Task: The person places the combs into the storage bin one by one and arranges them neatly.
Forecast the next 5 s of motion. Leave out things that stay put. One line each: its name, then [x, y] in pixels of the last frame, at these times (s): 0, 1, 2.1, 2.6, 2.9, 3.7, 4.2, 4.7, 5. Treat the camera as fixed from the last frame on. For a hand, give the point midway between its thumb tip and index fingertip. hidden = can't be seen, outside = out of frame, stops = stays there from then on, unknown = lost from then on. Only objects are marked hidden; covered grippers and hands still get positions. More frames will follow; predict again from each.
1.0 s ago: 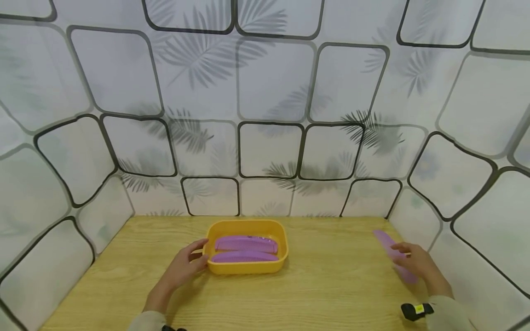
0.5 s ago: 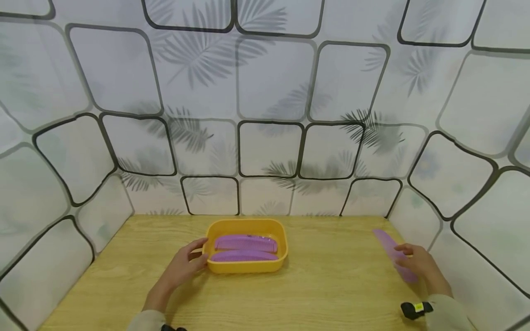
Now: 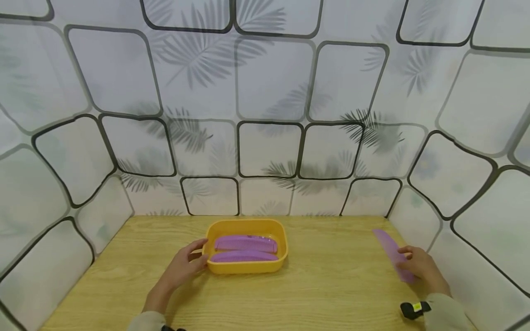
translucent purple comb: [394, 255] [384, 255] [361, 247] [351, 243] [344, 241] [325, 236] [312, 235] [300, 234] [291, 235]
right hand: [398, 258] [393, 255] [368, 244] [357, 239] [351, 237] [332, 231] [319, 228] [307, 227] [298, 228]

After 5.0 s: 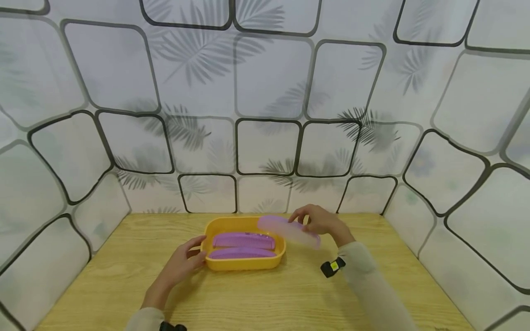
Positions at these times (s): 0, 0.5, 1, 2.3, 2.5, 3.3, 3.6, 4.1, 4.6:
translucent purple comb: [289, 232] [274, 231] [257, 229] [243, 246] [242, 247] stops
right hand: [296, 225] [281, 223] [266, 221] [254, 240] [255, 241] [257, 243] [257, 243] [262, 237] unknown

